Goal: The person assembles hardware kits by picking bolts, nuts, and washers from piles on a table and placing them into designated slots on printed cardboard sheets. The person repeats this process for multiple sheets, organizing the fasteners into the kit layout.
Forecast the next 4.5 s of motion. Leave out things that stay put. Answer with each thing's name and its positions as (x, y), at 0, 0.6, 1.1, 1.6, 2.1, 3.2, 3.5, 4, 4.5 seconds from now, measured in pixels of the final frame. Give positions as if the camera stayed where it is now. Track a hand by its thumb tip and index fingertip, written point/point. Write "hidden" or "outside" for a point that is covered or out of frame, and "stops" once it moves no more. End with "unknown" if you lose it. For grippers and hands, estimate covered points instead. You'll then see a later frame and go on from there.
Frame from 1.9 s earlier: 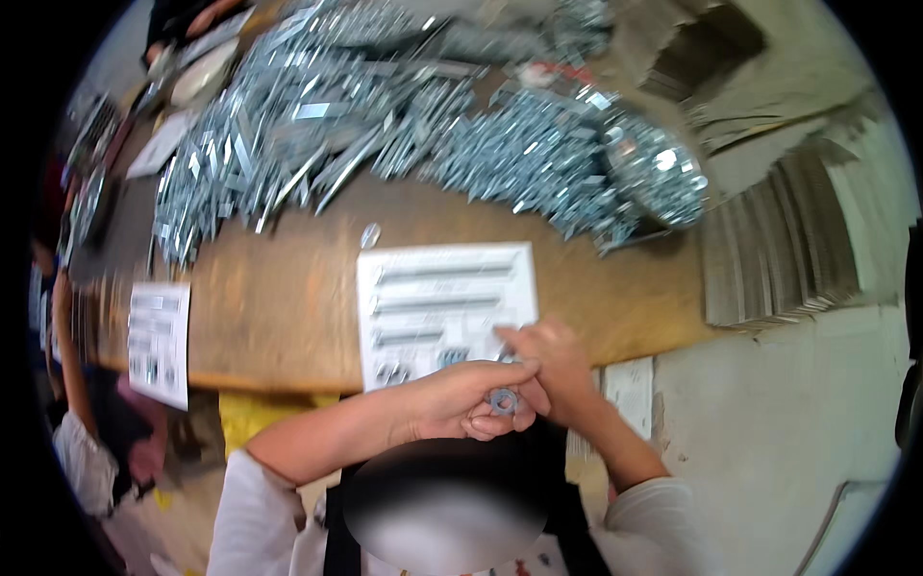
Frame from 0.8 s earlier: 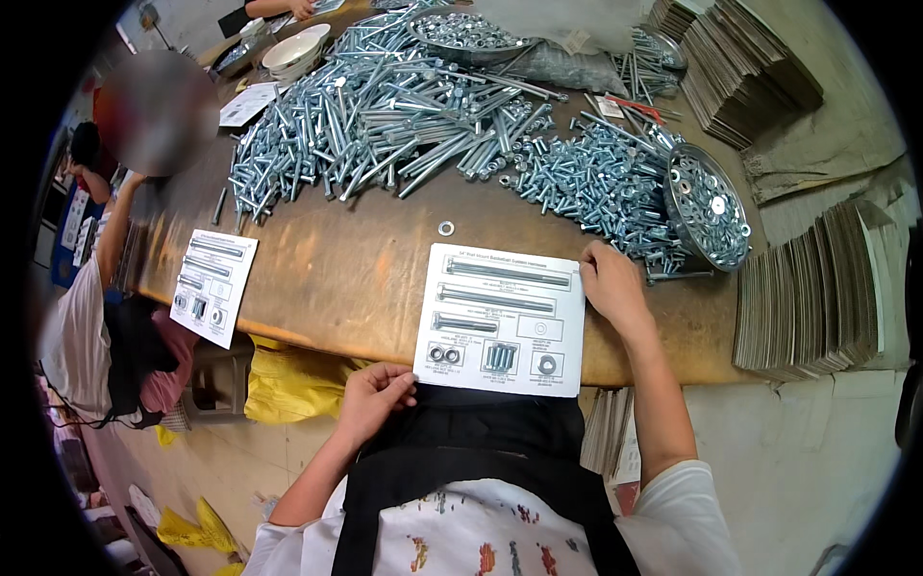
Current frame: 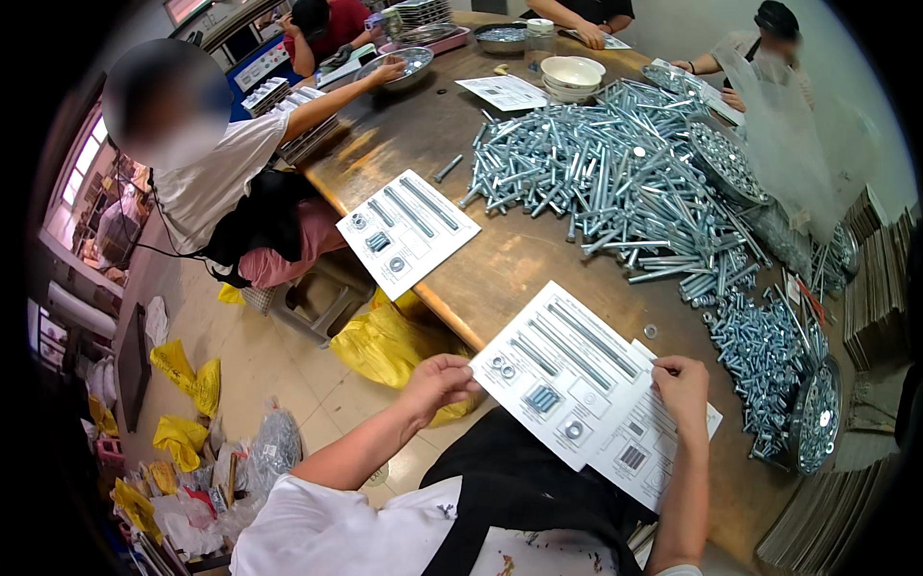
printed cardboard sheet with fasteners: (560, 374) (489, 320) (434, 264) (395, 232) (411, 233) stops
left hand: (469, 369)/(472, 366) (407, 315)/(413, 315) (362, 261)/(369, 258) (328, 237)/(339, 233) (561, 477)/(599, 453) (629, 370)/(634, 358) (629, 373)/(636, 360) (646, 301)/(645, 286) (660, 368)/(658, 366)
right hand: (660, 371)/(656, 365) (584, 326)/(580, 319) (509, 287)/(510, 269) (472, 264)/(470, 244) (756, 461)/(762, 451) (682, 404)/(689, 395) (702, 425)/(707, 416) (708, 424)/(720, 412) (682, 417)/(685, 399)

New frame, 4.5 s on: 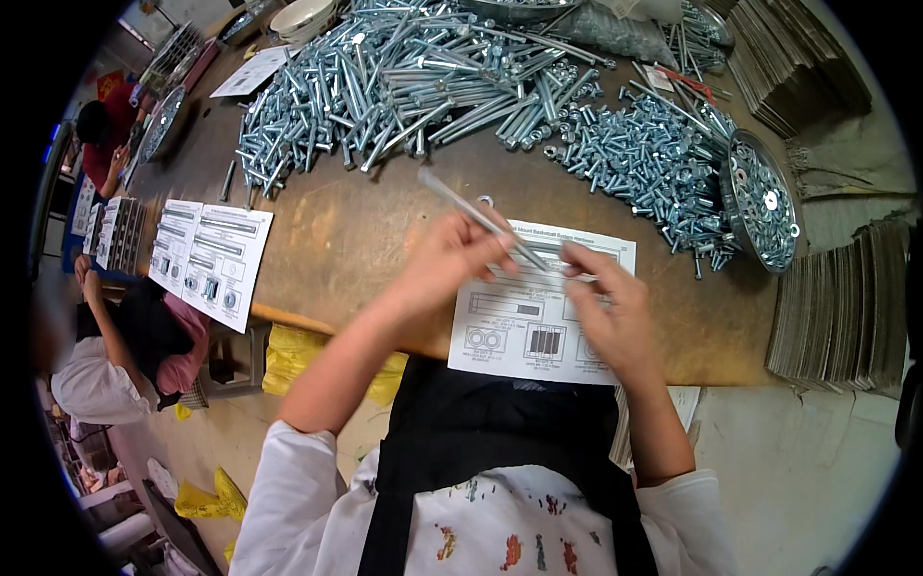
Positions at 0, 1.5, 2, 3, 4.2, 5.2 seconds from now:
medium hex bolt: (483, 219) (537, 279) stops
short hex bolt: hidden hidden (525, 294) (511, 307) stops
left hand: (511, 239)/(513, 236) (320, 159)/(308, 164) (522, 341)/(518, 332) (461, 286)/(463, 270) (478, 356)/(479, 334) (596, 265)/(602, 249)
right hand: (574, 280)/(566, 257) (620, 288)/(621, 269) (520, 313)/(516, 291) (562, 299)/(563, 277) (520, 336)/(523, 325) (706, 278)/(713, 274)

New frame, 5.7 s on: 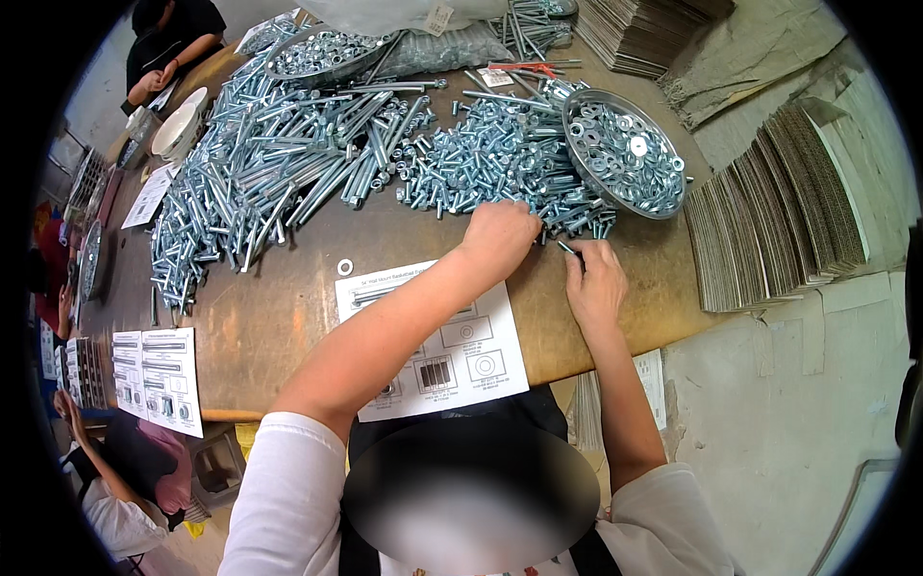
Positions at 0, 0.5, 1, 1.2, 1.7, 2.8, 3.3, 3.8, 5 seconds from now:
small bolt: (568, 249) (475, 362) (446, 372) stops
small bolt: (531, 220) (460, 364) (438, 373) stops
small bolt: hidden hidden hidden hidden (442, 308) (436, 372) stops
left hand: (520, 235)/(522, 232) (462, 377)/(447, 369) (509, 294)/(500, 274) (542, 244)/(525, 236) (431, 313)/(427, 302) (442, 392)/(433, 362) (436, 391)/(427, 362) (438, 396)/(420, 382) (417, 371)/(413, 370)
right hand: (572, 255)/(575, 247) (487, 352)/(481, 344) (611, 238)/(614, 231) (607, 225)/(615, 227) (615, 233)/(625, 225) (457, 359)/(452, 351) (452, 358)/(446, 352) (468, 354)/(460, 338) (588, 160)/(590, 143)

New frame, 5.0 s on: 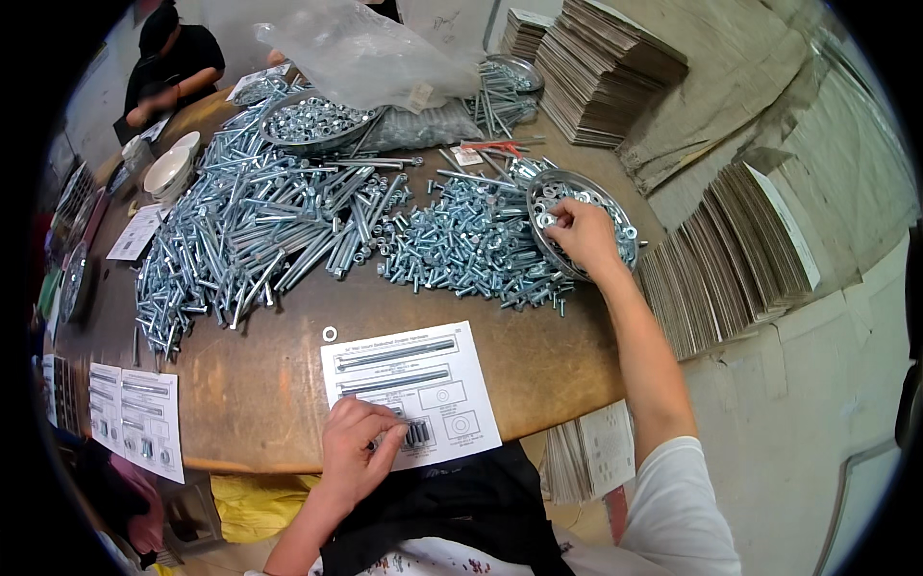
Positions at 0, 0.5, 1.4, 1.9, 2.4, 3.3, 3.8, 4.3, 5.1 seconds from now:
printed cardboard sheet: (410, 396) (410, 396) (410, 396) (410, 396) (410, 396) (410, 396) (407, 394) (317, 420) (224, 439)
stack of washers: (549, 220) (547, 223) (422, 382) (426, 385) (440, 396) (457, 429) (204, 492) stops
left hand: (399, 429)/(395, 429) (407, 431)/(404, 431) (405, 350)/(435, 346) (411, 356)/(443, 346) (428, 376)/(464, 388) (506, 502)/(522, 503) (407, 474)/(428, 475) (312, 476)/(336, 477) (230, 479)/(245, 481)
right hand: (547, 235)/(550, 219) (543, 232)/(543, 228) (431, 388)/(420, 350) (439, 388)/(428, 352) (450, 401)/(439, 347) (476, 425)/(471, 406) (490, 384)/(483, 347) (418, 460)/(384, 392) (313, 478)/(280, 418)

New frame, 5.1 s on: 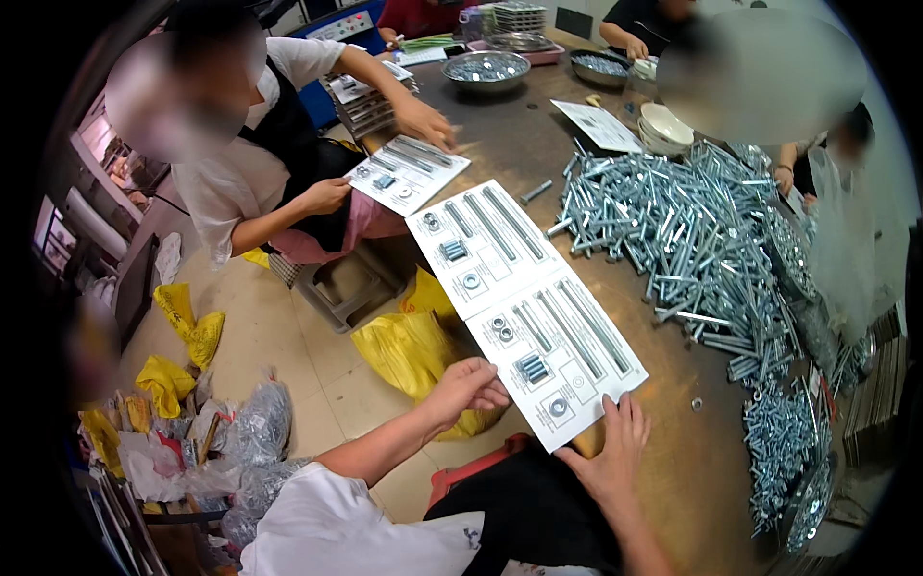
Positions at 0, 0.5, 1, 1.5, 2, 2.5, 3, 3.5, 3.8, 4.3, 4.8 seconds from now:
printed cardboard sheet: (557, 357) (551, 348) (538, 331) (491, 268) (463, 215) stops
left hand: (493, 365)/(498, 379) (512, 384)/(517, 398) (505, 381)/(512, 397) (453, 304)/(458, 324) (425, 244)/(427, 261) (496, 296)/(507, 321) (686, 476)/(665, 489) (675, 475)/(651, 480) (707, 387)/(704, 407) (644, 445)/(653, 406) (682, 407)/(680, 396)
right hand: (558, 451)/(608, 401) (560, 443)/(615, 392) (546, 426)/(599, 374) (504, 364)/(537, 304) (475, 294)/(495, 242) (757, 446)/(783, 427) unknown

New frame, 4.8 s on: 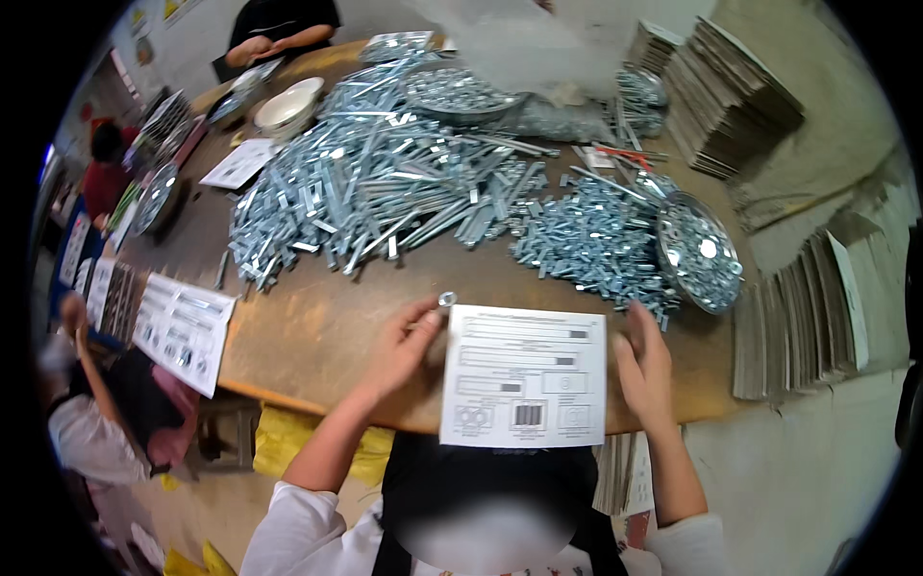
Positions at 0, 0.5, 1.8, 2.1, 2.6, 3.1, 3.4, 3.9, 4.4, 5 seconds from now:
medium hex bolt: hidden hidden hidden hidden hidden (528, 315) (503, 357) (516, 355) stops
left hand: (435, 318)/(439, 305) (430, 288)/(437, 299) (464, 337)/(468, 321) (467, 333)/(470, 316) (494, 222)/(487, 221) (531, 400)/(535, 386) (445, 364)/(445, 352) (461, 369)/(461, 348) (396, 307)/(394, 297) (396, 370)/(401, 363)
right hand: (619, 341)/(636, 303) (617, 186)/(618, 184) (587, 341)/(587, 326) (592, 335)/(593, 320) (613, 318)/(610, 310) (537, 300)/(513, 277) (514, 362)/(504, 353) (571, 366)/(574, 351) (595, 364)/(603, 325) (513, 400)/(503, 374)

